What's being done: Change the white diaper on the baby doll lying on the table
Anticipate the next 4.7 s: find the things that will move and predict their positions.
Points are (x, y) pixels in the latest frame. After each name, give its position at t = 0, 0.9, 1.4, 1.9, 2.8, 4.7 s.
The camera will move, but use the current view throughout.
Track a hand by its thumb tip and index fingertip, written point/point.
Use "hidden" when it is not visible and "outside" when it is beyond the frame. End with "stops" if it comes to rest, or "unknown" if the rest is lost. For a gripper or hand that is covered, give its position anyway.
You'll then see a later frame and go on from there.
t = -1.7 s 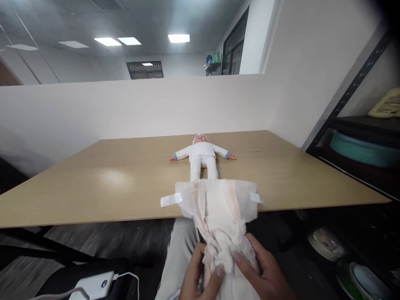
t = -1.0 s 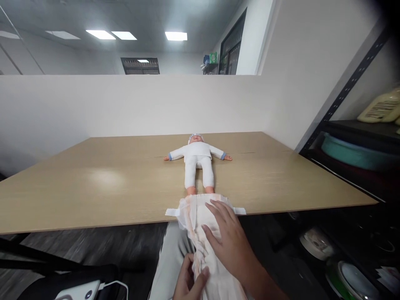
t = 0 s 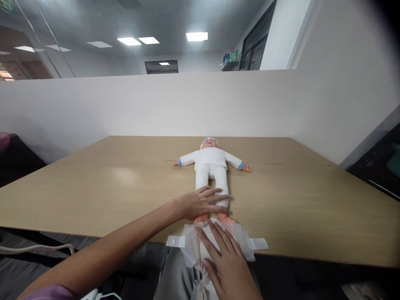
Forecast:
baby doll in white outfit: (211, 164) (208, 156) (206, 154) (207, 154) (211, 163) (210, 164)
white disposable diaper: (211, 265) (217, 229) (214, 206) (212, 188) (212, 189) (209, 174)
left hand: (203, 211)/(228, 211) (223, 161)/(226, 151) (222, 159)/(225, 148) (222, 161)/(225, 149) (186, 201)/(199, 190) (196, 157)/(197, 157)
right hand: (209, 258)/(198, 231) (205, 212)/(197, 197) unknown

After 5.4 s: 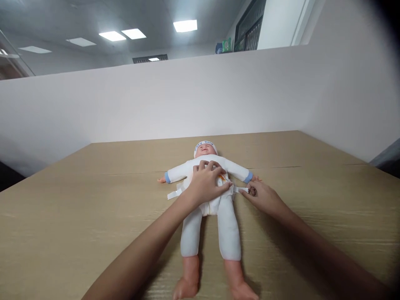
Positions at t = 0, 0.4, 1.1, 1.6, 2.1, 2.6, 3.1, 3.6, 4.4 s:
left hand: (232, 184)/(226, 176) (231, 187)/(223, 166) (205, 177)/(207, 167) (180, 188)/(177, 188) (178, 179)/(167, 191) (189, 171)/(188, 183) (191, 181)/(190, 176) (199, 214)/(197, 224) (203, 211)/(196, 217)
right hand: (241, 191)/(251, 195) (230, 173)/(235, 181) (223, 192)/(215, 175) (200, 177)/(203, 179) (190, 183)/(199, 183) (190, 176)/(200, 183) (200, 174)/(203, 175) (201, 228)/(205, 220) (213, 211)/(212, 213)

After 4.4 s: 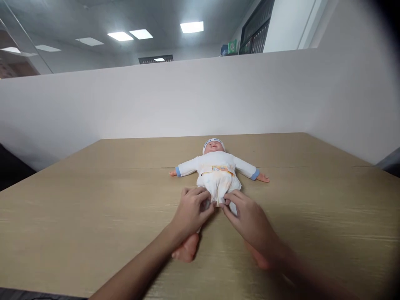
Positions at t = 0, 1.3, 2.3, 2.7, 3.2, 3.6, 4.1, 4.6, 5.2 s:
left hand: (215, 204)/(208, 209) (213, 195)/(199, 193) (214, 197)/(212, 194) (212, 196)/(211, 192) (211, 193)/(210, 194) (211, 193)/(208, 197) (199, 191)/(201, 192) (205, 184)/(212, 171) (190, 174)/(184, 163)
right hand: (224, 204)/(223, 206) (228, 197)/(235, 193) (228, 198)/(229, 199) (230, 197)/(233, 197) (227, 196)/(232, 205) (229, 196)/(231, 201) (248, 198)/(247, 189) (236, 187)/(227, 172) (244, 170)/(246, 158)

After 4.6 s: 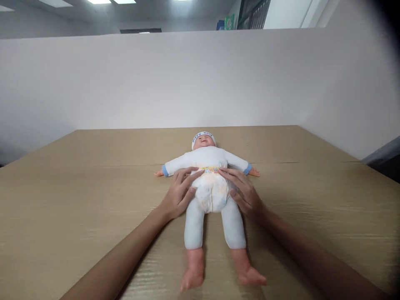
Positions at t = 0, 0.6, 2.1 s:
baby doll in white outfit: (209, 170) (210, 172) outside
white disposable diaper: (211, 189) (211, 189) outside
left hand: (195, 187)/(203, 172) (179, 173)/(172, 160) outside
right hand: (229, 191)/(219, 173) (238, 169)/(241, 155) outside

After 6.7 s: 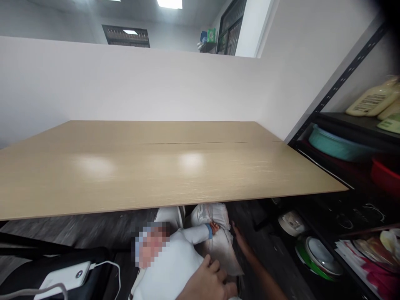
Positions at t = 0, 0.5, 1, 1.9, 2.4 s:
baby doll in white outfit: hidden (187, 295) outside (194, 203) (189, 161)

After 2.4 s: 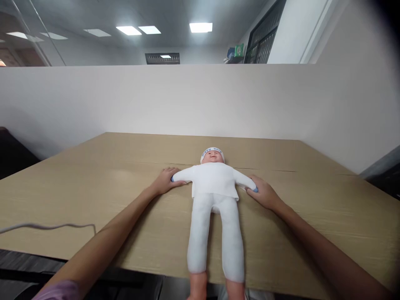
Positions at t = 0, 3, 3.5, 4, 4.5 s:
baby doll in white outfit: (215, 193) (215, 175) stops
left hand: (186, 182)/(182, 175) outside outside outside (194, 227)/(233, 219)
right hand: (247, 187)/(245, 183) outside outside outside/(198, 259) outside/(197, 259)

